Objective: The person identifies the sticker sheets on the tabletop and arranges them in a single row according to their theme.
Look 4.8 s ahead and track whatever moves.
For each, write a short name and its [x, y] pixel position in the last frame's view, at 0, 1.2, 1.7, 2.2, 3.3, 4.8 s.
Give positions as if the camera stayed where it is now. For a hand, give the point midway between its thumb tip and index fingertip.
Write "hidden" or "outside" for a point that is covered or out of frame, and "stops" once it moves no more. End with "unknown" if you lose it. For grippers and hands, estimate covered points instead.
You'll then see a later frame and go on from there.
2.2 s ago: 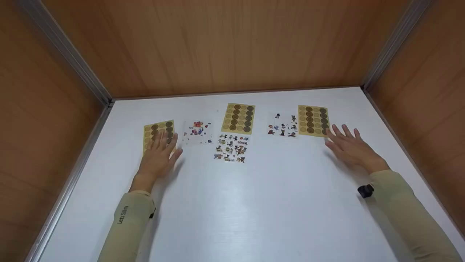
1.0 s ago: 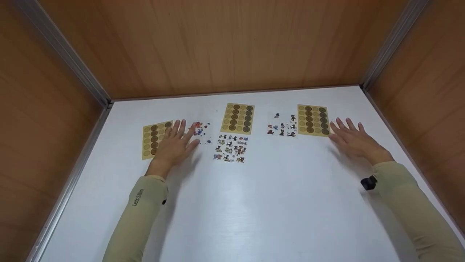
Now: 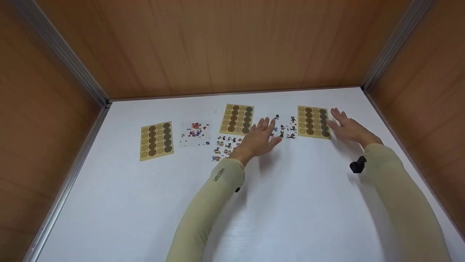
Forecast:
yellow sheet of round stickers: [314, 122] [318, 132] stops

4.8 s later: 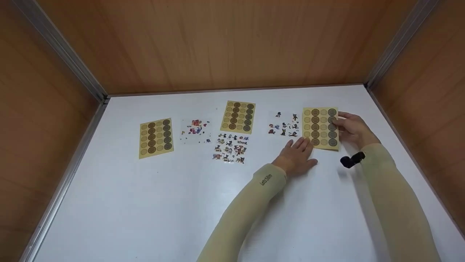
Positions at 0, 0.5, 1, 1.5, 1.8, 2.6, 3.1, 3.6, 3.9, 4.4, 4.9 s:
yellow sheet of round stickers: [320, 129] [320, 126] [309, 127] [286, 137] [276, 141] [251, 149] [234, 152] [215, 160] [197, 168] [177, 179] [168, 183]
left hand: [313, 152] [303, 136] [287, 136] [269, 139] [259, 140] [238, 145] [221, 148] [201, 156] [184, 163] [165, 173] [156, 178]
right hand: [330, 117] [329, 114] [318, 115] [297, 125] [287, 129] [262, 136] [246, 140] [225, 148] [208, 156] [192, 163] [180, 176]

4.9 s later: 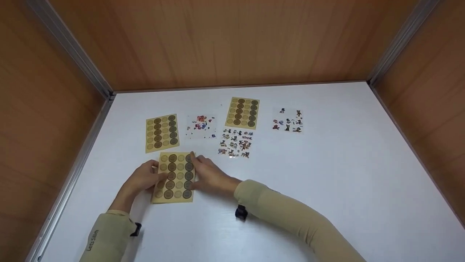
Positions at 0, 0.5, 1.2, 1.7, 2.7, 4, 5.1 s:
yellow sheet of round stickers: [174, 177] [166, 179] [156, 179] stops
left hand: [163, 172] [151, 174] [145, 172] [143, 169] [142, 167] [140, 143] [156, 130]
right hand: [187, 169] [175, 174] [167, 175] [165, 173] [167, 170] [174, 150] [169, 151]

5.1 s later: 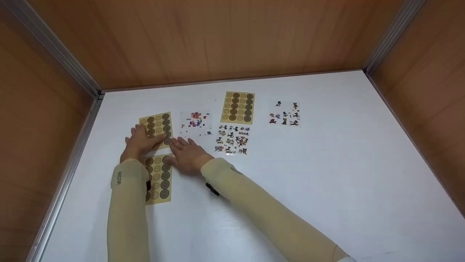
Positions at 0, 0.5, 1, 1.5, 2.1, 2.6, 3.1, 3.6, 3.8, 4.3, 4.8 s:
left hand: [149, 130] [148, 127] [150, 129] [154, 133] [147, 124] [135, 123] [135, 124] [133, 125] stops

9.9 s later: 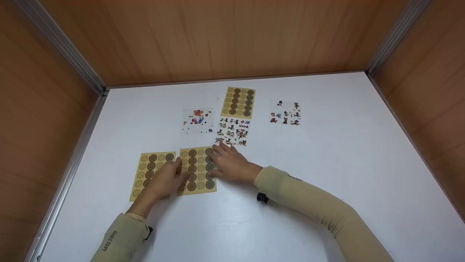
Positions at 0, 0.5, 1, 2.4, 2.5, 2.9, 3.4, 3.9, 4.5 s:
left hand: [183, 173] [181, 173] [182, 170] [181, 170] [182, 169] [181, 164] [180, 164] [181, 171] [183, 168]

